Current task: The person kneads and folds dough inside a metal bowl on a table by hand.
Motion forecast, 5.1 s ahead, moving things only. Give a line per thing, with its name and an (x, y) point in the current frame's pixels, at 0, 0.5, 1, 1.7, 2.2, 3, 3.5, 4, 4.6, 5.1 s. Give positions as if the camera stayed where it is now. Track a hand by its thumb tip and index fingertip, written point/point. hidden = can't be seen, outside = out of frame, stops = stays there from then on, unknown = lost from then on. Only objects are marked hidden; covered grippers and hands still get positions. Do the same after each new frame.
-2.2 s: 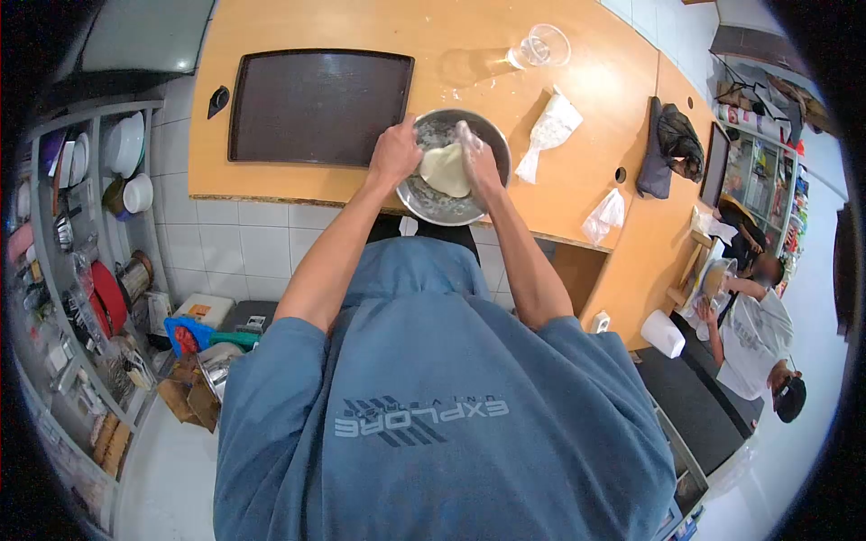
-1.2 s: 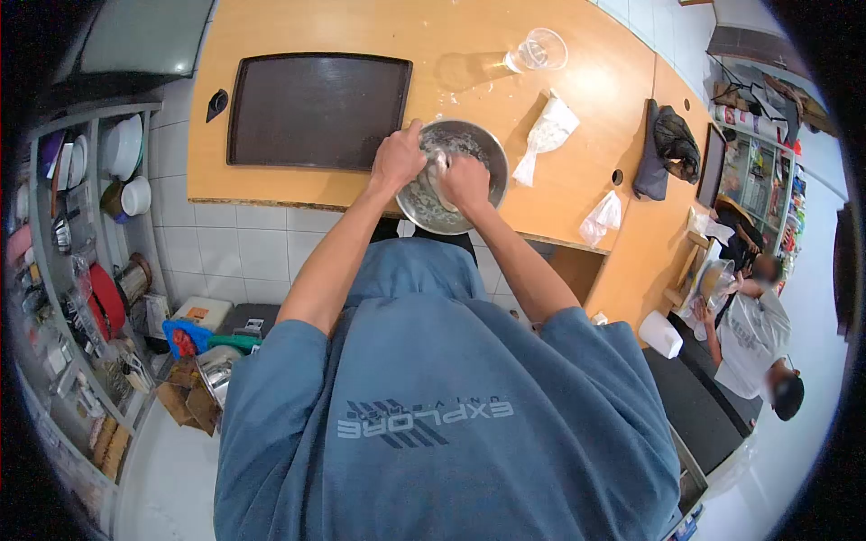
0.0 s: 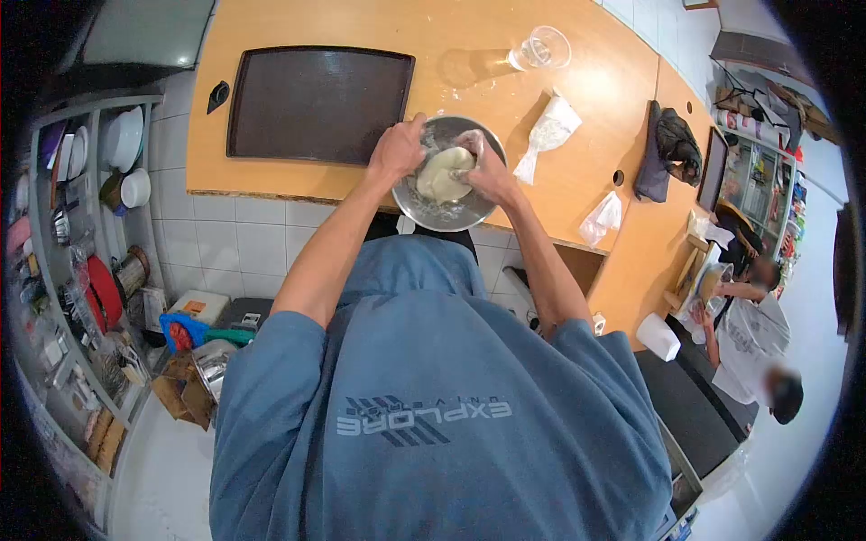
right hand: (452, 172)/(453, 150) (445, 175)/(440, 158) (436, 158)/(444, 153) (434, 137)/(443, 145) (435, 130)/(452, 148) (430, 151)/(438, 151) (432, 155)/(432, 146) (449, 170)/(456, 141) (442, 182)/(441, 153) (432, 158)/(442, 157)

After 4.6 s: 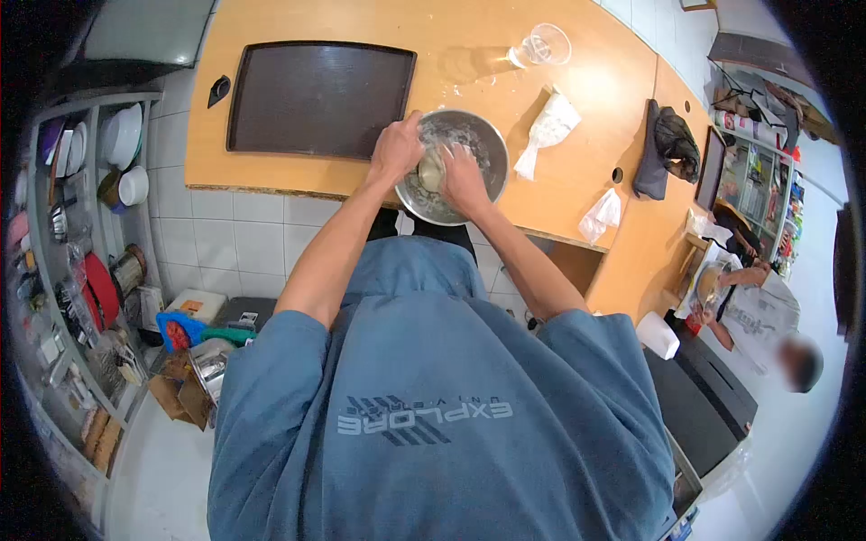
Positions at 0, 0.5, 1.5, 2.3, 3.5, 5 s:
metal mixing bowl: (451, 166) (450, 168) (450, 167) (452, 166) (452, 165) (462, 135)
ball of pale dough: (433, 170) (434, 178) (442, 171) (444, 186) (433, 172) (442, 143)
right hand: (443, 177)/(442, 148) (433, 152)/(443, 152) (448, 136)/(453, 153) (420, 168)/(429, 163) (437, 180)/(447, 146) (438, 150)/(446, 120)

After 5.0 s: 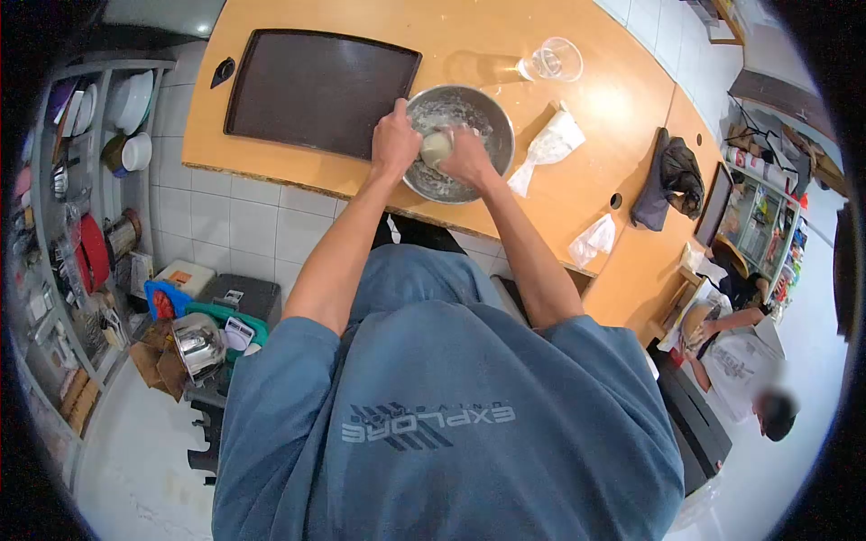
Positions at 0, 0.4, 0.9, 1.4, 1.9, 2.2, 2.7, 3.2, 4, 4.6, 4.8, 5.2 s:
ball of pale dough: (436, 149) (448, 146) (435, 139) (438, 150) (449, 148) (452, 152) (442, 158) (444, 154) (446, 148) (442, 143) (444, 144) (454, 153)
right hand: (431, 156)/(443, 126) (441, 149)/(462, 131) (427, 128)/(440, 124) (431, 136)/(442, 129) (443, 162)/(466, 130) (445, 159)/(465, 137) (433, 141)/(443, 139) (444, 157)/(444, 131) (431, 143)/(450, 131) (432, 133)/(448, 122) (433, 149)/(447, 120) (444, 164)/(458, 130)

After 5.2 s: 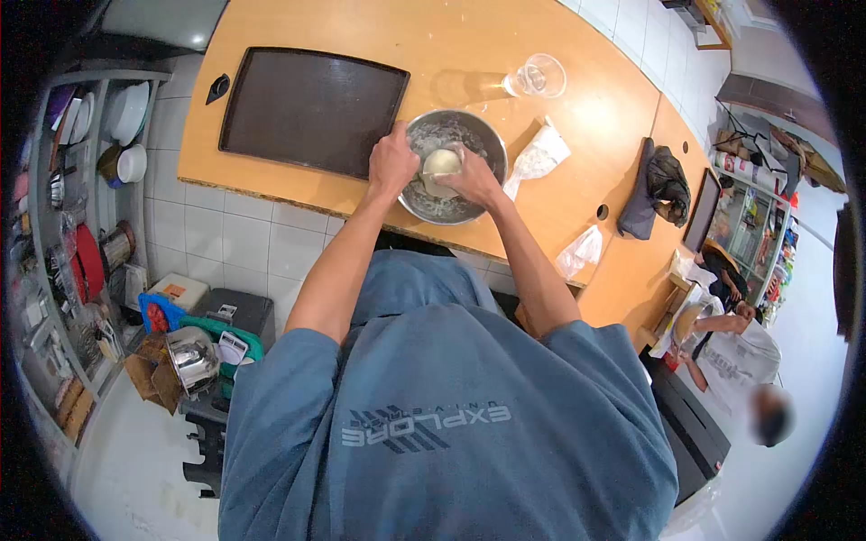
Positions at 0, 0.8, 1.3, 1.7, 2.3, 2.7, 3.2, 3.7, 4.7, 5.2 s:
right hand: (431, 181)/(445, 148) (422, 147)/(434, 143) (437, 162)/(443, 142) (433, 186)/(442, 153) (424, 169)/(433, 155) (424, 154)/(435, 142) (429, 144)/(448, 152) (426, 172)/(434, 168) (446, 145)/(457, 154) (431, 161)/(444, 165)

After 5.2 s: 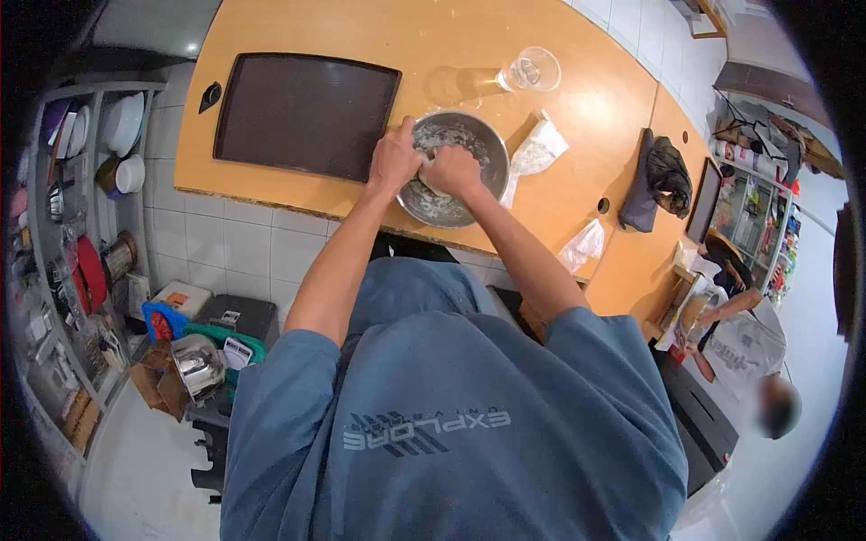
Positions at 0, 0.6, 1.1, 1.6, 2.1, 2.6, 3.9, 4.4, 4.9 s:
ball of pale dough: (436, 180) (432, 171) (438, 181) (433, 187) (434, 177) (440, 182) (435, 185) (443, 187) (448, 195)
right hand: (426, 161)/(440, 164) (420, 153)/(429, 148) (430, 155)/(443, 152) (424, 180)/(439, 171) (426, 163)/(438, 159) (442, 192)/(444, 167) (432, 175)/(439, 164) (439, 153)/(445, 157) (442, 194)/(443, 174)

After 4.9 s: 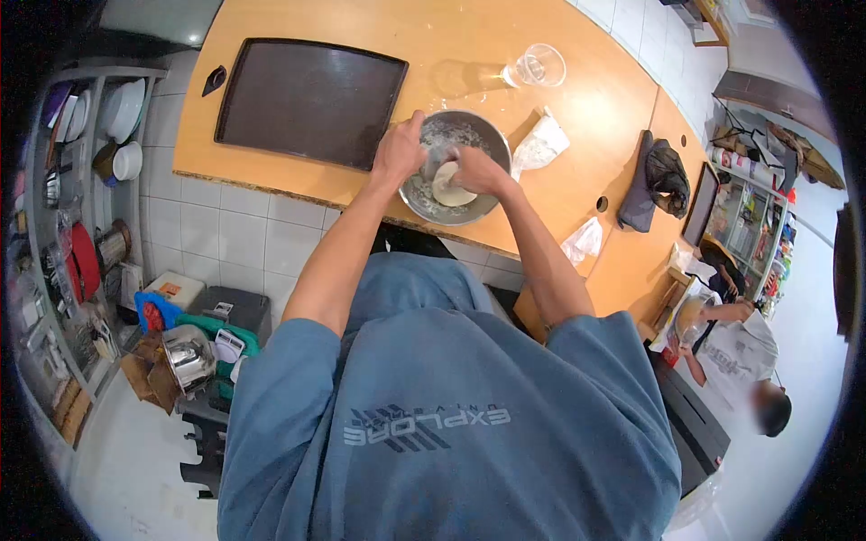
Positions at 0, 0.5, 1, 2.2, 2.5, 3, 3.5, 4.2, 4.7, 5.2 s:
ball of pale dough: (451, 185) (441, 182) (433, 184) (436, 183) (430, 189) (437, 186) (425, 197) (427, 180) (429, 185) (440, 180)
right hand: (445, 184)/(446, 165) (438, 181)/(432, 165) (426, 180)/(429, 164) (431, 161)/(432, 157) (428, 165)/(434, 159) (442, 146)/(444, 146) (415, 188)/(424, 178) (419, 160)/(425, 156) (413, 168)/(433, 156) (427, 173)/(436, 163)

